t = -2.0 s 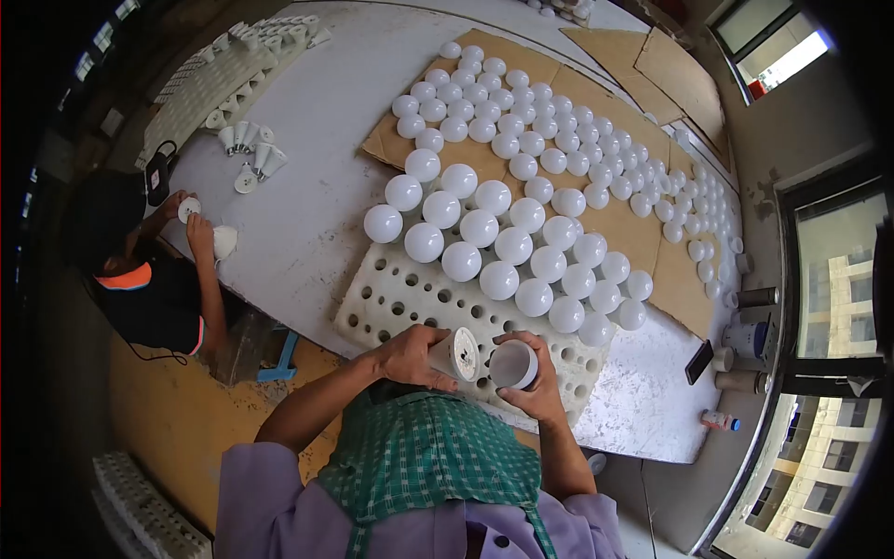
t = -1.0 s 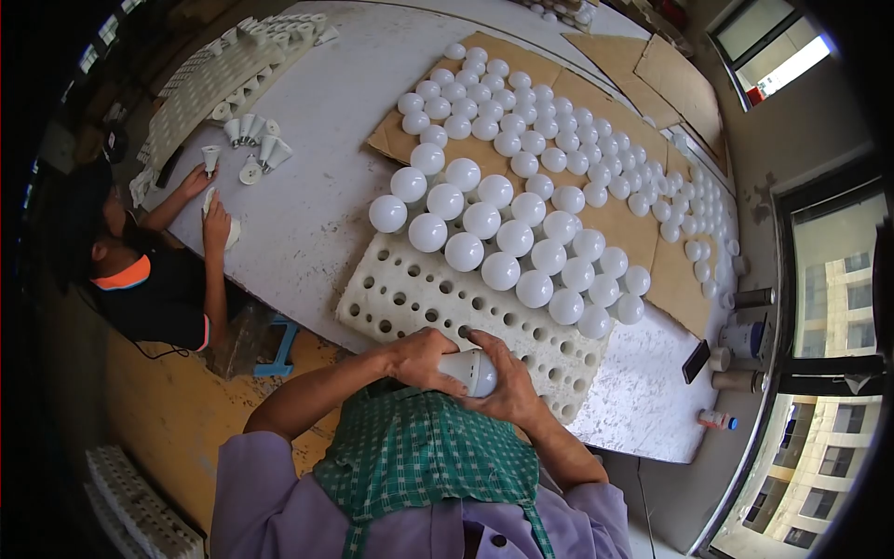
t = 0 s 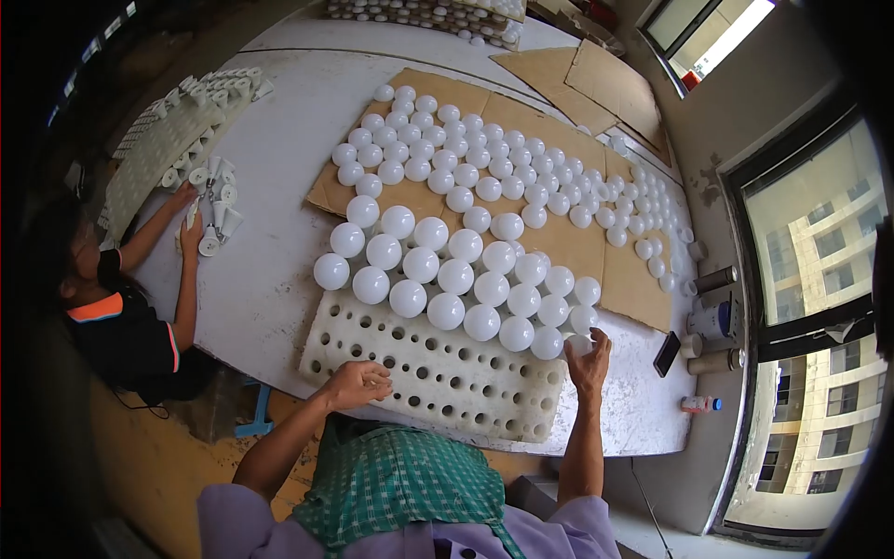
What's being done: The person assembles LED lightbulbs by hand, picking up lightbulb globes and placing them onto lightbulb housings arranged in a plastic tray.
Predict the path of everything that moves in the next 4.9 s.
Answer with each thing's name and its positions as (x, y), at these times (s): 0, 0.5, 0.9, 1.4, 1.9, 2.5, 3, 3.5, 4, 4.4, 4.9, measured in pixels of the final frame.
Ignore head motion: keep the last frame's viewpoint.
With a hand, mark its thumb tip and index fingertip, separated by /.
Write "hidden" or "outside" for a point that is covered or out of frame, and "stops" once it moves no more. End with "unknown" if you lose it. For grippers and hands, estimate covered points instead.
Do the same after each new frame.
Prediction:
white lightbulb globe: hidden (523, 218) (507, 217) (546, 301) (478, 354) (405, 369) (392, 384) (383, 398) (344, 353) (312, 328) (310, 332)
white LED bulb housing: (208, 243) (208, 243) (208, 243) (265, 263) (270, 293) (312, 349) (308, 368) (289, 377) (239, 328) hidden hidden
left hand: (390, 389)/(386, 377) (317, 352)/(314, 341) (272, 295)/(268, 272) (268, 300)/(270, 278) (287, 320)/(279, 301) (367, 400)/(374, 372) (367, 410)/(366, 384) (370, 416)/(367, 401) (328, 377)/(326, 356) (269, 288)/(259, 269) (285, 253)/(282, 243)
right hand: (568, 344)/(593, 330) (510, 234)/(525, 206) (498, 227)/(510, 199) (542, 301)/(556, 280) (469, 374)/(479, 328) (392, 403)/(391, 345) (379, 416)/(372, 356) (368, 411)/(360, 382) (331, 383)/(326, 330) (315, 345)/(297, 306) (311, 346)/(299, 301)

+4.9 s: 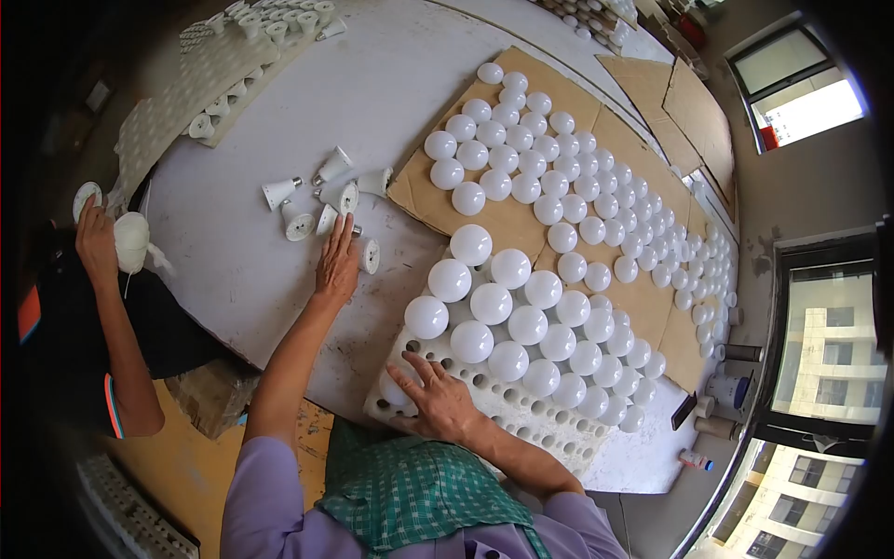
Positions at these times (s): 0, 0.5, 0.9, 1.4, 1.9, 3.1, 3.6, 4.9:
white lightbulb globe: (598, 277) (594, 272) (594, 371) (541, 464) (512, 473) (489, 426) (435, 410) hidden
white LED bulb housing: (366, 256) (301, 322) (446, 413) (499, 457) (486, 469) (466, 422) hidden hidden
white LED bulb housing: hidden hidden hidden hidden hidden (269, 245) (269, 245) (472, 432)
left hand: (351, 260)/(349, 246) (317, 333)/(305, 304) (459, 452)/(460, 413) (503, 491)/(500, 459) (484, 498)/(480, 466) (337, 349)/(326, 326) (260, 262)/(258, 223) (463, 455)/(471, 415)
right hand: (401, 412)/(393, 365) (586, 289)/(598, 261) (583, 400)/(599, 340) (524, 490)/(542, 444) (497, 504)/(506, 455) (477, 439)/(487, 415) (429, 431)/(422, 395) (612, 413)/(611, 349)

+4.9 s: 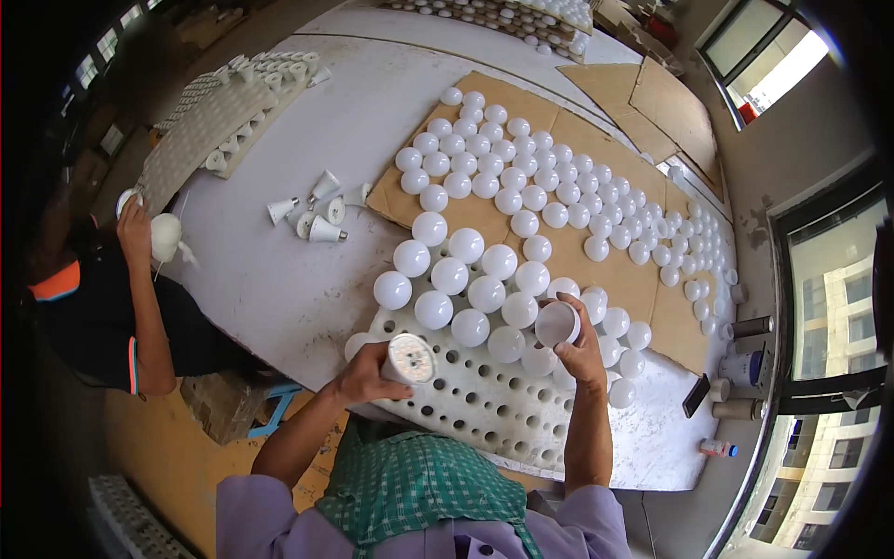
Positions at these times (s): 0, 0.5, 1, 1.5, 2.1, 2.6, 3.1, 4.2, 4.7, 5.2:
white lightbulb globe: (557, 324) (494, 408) (467, 423) (465, 439) (483, 399) (440, 386) stops
white LED bulb housing: (408, 359) (450, 415) (434, 434) (434, 445) (454, 399) hidden hidden hidden hidden hidden
white lightbulb globe: hidden hidden hidden hidden hidden hidden (598, 299) (489, 398) (470, 407) (461, 417)
white LED bulb housing: hidden hidden hidden hidden (271, 258) (271, 258) (296, 248) (441, 404) (428, 422) (426, 431)
left hand: (410, 396)/(420, 360) (450, 445)/(455, 410) (437, 453)/(433, 425) (440, 464)/(439, 436) (359, 338)/(360, 321) (268, 270)/(265, 242) (290, 272)/(283, 252) (441, 430)/(449, 396) (429, 445)/(437, 409) (436, 447)/(437, 415)
right hand: (558, 349)/(557, 295) (477, 446)/(492, 383) (448, 466)/(452, 402) (439, 455)/(443, 431) (465, 412)/(476, 382) (437, 403)/(443, 367) (594, 289)/(612, 281) (468, 440)/(479, 378) (449, 452)/(454, 386) (436, 447)/(440, 399)

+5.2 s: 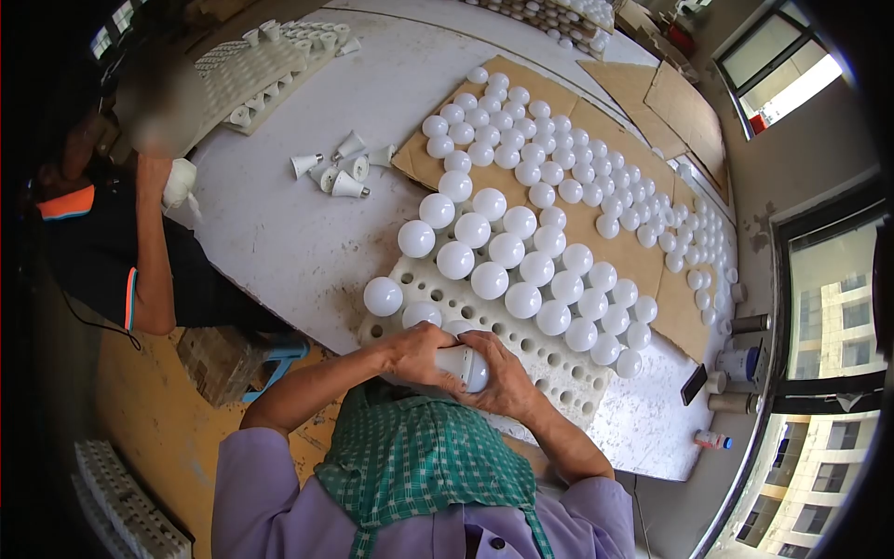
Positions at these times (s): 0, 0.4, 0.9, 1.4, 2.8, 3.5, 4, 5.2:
white lightbulb globe: (475, 370) (475, 381) (476, 390) (533, 358) (496, 356) stops
white LED bulb housing: (451, 363) (455, 369) (460, 381) (512, 353) hidden hidden hidden hidden
white lightbulb globe: (552, 219) (552, 219) (552, 219) (552, 219) (554, 213) (554, 368) (521, 388) (496, 405)
white LED bulb housing: hidden hidden (281, 218) (281, 218) (287, 246) (528, 360) (502, 391) (490, 406)
left hand: (455, 389)/(455, 360) (467, 393)/(463, 365) (472, 397)/(462, 375) (393, 260)/(396, 252) (292, 250)/(286, 235) (504, 388)/(512, 352) (485, 412)/(488, 378) (489, 416)/(476, 391)
right hand: (455, 389)/(465, 335) (459, 389)/(463, 351) (460, 393)/(464, 370) (515, 368)/(530, 339) (549, 226)/(560, 205) (527, 399)/(552, 340) (495, 420)/(515, 359) (474, 416)/(487, 377)

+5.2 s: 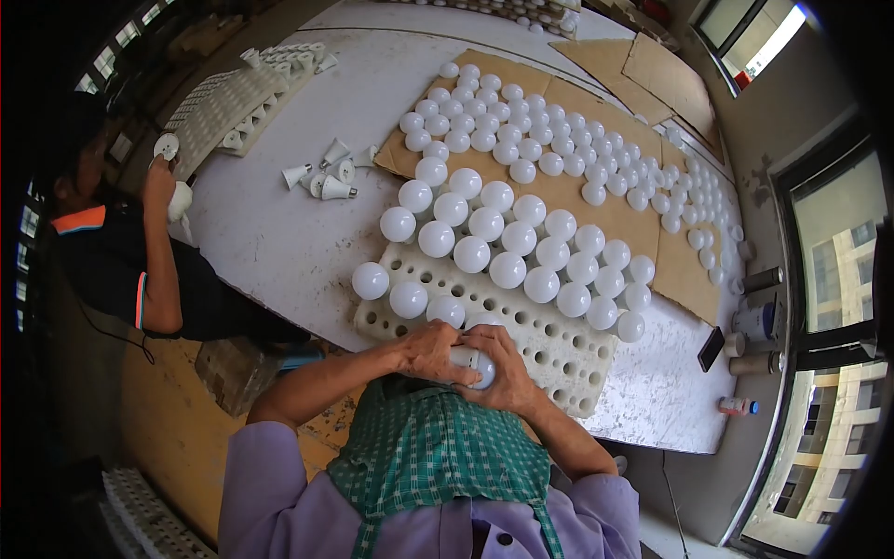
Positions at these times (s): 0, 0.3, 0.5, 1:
white lightbulb globe: (481, 370) (487, 383) (501, 365) (514, 343)
white LED bulb housing: (460, 361) (470, 372) (479, 354) hidden
left hand: (473, 381)/(463, 360) (474, 393)/(461, 369) (477, 371)/(468, 348) (313, 244)/(311, 232)
right hand: (460, 384)/(464, 340) (465, 389)/(472, 362) (481, 381)/(500, 345) (507, 360)/(515, 324)

